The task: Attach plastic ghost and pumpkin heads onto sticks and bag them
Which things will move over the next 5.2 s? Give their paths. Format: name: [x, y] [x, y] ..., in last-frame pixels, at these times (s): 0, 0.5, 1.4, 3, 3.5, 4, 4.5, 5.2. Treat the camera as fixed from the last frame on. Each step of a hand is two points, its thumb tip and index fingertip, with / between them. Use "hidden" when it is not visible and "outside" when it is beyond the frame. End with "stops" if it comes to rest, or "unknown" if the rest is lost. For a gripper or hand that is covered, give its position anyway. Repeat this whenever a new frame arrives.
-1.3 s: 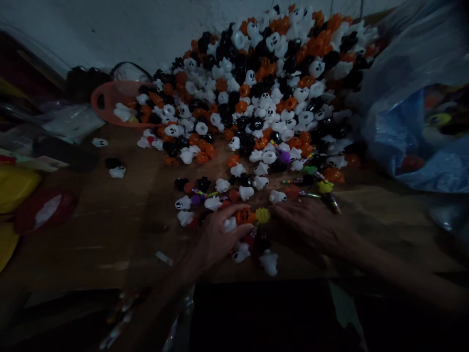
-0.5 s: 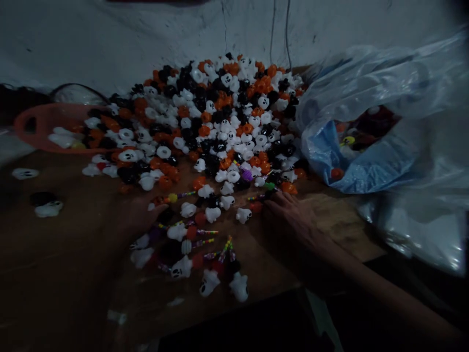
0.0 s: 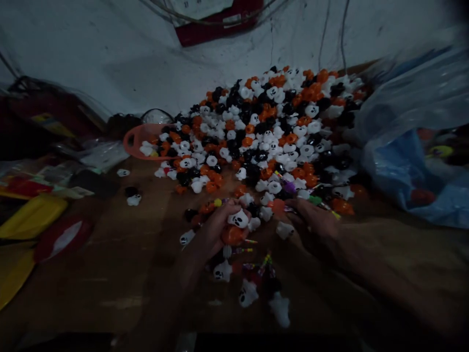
striped stick with orange collar: [280, 207] [279, 217] [278, 223] hidden hidden hidden hidden hidden
white ghost head: hidden [245, 217] [258, 227] hidden hidden hidden hidden hidden
orange pumpkin head: hidden hidden hidden [251, 224] [255, 217] [259, 226] [259, 225] [266, 228]
striped stick with yellow collar: [337, 222] [337, 222] [337, 222] [337, 222] [286, 229] [276, 234] stops
right hand: [295, 217]/[289, 211] [288, 224]/[280, 215] [293, 225]/[284, 219] [341, 229]/[342, 224] [296, 242]/[288, 236] [284, 245]/[276, 236] [282, 246]/[273, 232] [279, 246]/[274, 246]

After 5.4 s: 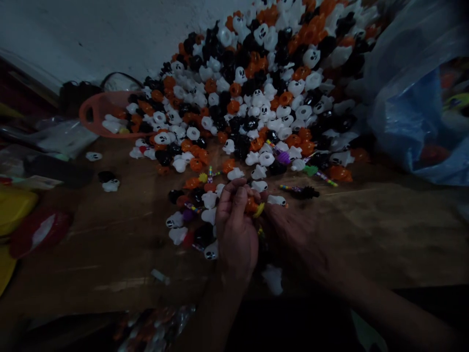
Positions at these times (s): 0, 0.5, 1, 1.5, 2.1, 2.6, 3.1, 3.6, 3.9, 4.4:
orange pumpkin head: [251, 205] [244, 205] [166, 207] stops
striped stick with yellow collar: [260, 209] [239, 208] [175, 205] stops
striped stick with black collar: [305, 193] [305, 193] [305, 193] [357, 191] [358, 187] [287, 184] [286, 188] [289, 194] [292, 199] [209, 185]
black plastic head: hidden hidden hidden hidden hidden [269, 176] [271, 181] [280, 190] [296, 195] [193, 184]
left hand: [246, 191]/[244, 183] [238, 186]/[238, 178] [261, 187]/[264, 177] [282, 151]/[277, 149] [282, 166]/[282, 159] [264, 164]/[269, 168] [261, 166]/[273, 179] [270, 168]/[278, 185] [288, 173]/[291, 193] [207, 180]/[205, 182]
right hand: [267, 221]/[262, 222] [252, 211]/[248, 228] [333, 193]/[329, 189] [341, 189]/[345, 179] [355, 188]/[337, 181] [300, 199]/[287, 185] [299, 198]/[291, 193] [306, 204]/[293, 196] [303, 214]/[288, 212] [338, 189]/[332, 194]

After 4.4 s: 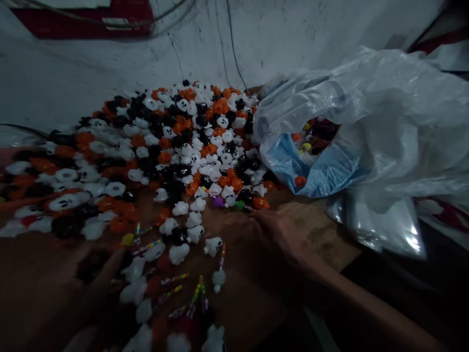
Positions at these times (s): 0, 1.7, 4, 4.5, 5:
striped stick with black collar: [121, 258] [94, 264] hidden hidden hidden
black plastic head: [94, 265] [61, 285] hidden hidden hidden
striped stick with green collar: [240, 205] [199, 239] hidden hidden hidden
black plastic head: hidden hidden [48, 219] [63, 269] [165, 273]
left hand: [120, 251]/[119, 253] [183, 221]/[194, 242] [76, 212]/[67, 212] [52, 248]/[92, 247] [141, 244]/[163, 240]
right hand: [252, 223]/[252, 227] [207, 244]/[213, 238] [224, 250]/[219, 248] [215, 242]/[208, 226] [202, 282]/[194, 282]

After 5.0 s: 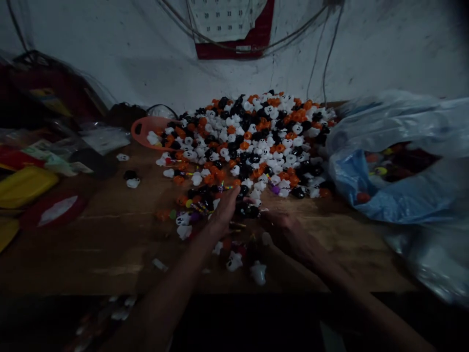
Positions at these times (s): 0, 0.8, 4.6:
black plastic head: [247, 209] [281, 212] hidden
left hand: [241, 187]/[248, 192] [279, 222]/[275, 210] [265, 213]/[272, 209]
right hand: [267, 224]/[260, 224] [291, 236]/[285, 246] unknown

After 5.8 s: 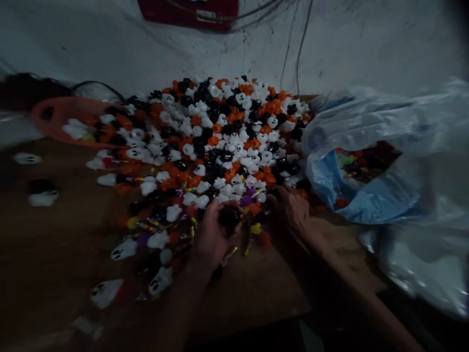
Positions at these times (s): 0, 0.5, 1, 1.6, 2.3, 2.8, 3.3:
bunch of black plastic heads: [229, 218] [205, 225] [239, 242] [200, 230] [204, 226] [210, 230] [215, 234]
white ghost head: hidden hidden hidden hidden [257, 173] [236, 193] [223, 202]
left hand: [221, 201]/[237, 208] [209, 201]/[214, 213] [240, 217]/[252, 236] [207, 205]/[208, 207] [206, 208]/[214, 200] unknown
right hand: [273, 195]/[275, 190] [288, 194]/[282, 188] [249, 228]/[235, 218] [252, 174]/[250, 177] [260, 178]/[260, 168] [241, 194]/[236, 191] [250, 183]/[250, 181]

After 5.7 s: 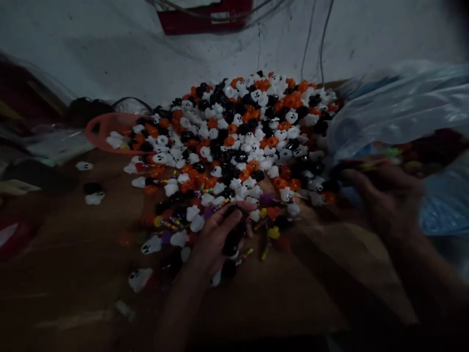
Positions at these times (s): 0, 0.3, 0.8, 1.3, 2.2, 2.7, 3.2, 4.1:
bunch of black plastic heads: [234, 233] [222, 238] [218, 234] [232, 234] [234, 246] [227, 235] hidden hidden
striped stick with dark collar: hidden [260, 218] [246, 221] [246, 239] [251, 236] [245, 228] hidden hidden
left hand: [244, 210]/[250, 205] [222, 207]/[238, 220] [204, 207]/[217, 212] [218, 220]/[230, 221] [225, 216]/[238, 217] [219, 216]/[228, 220] unknown

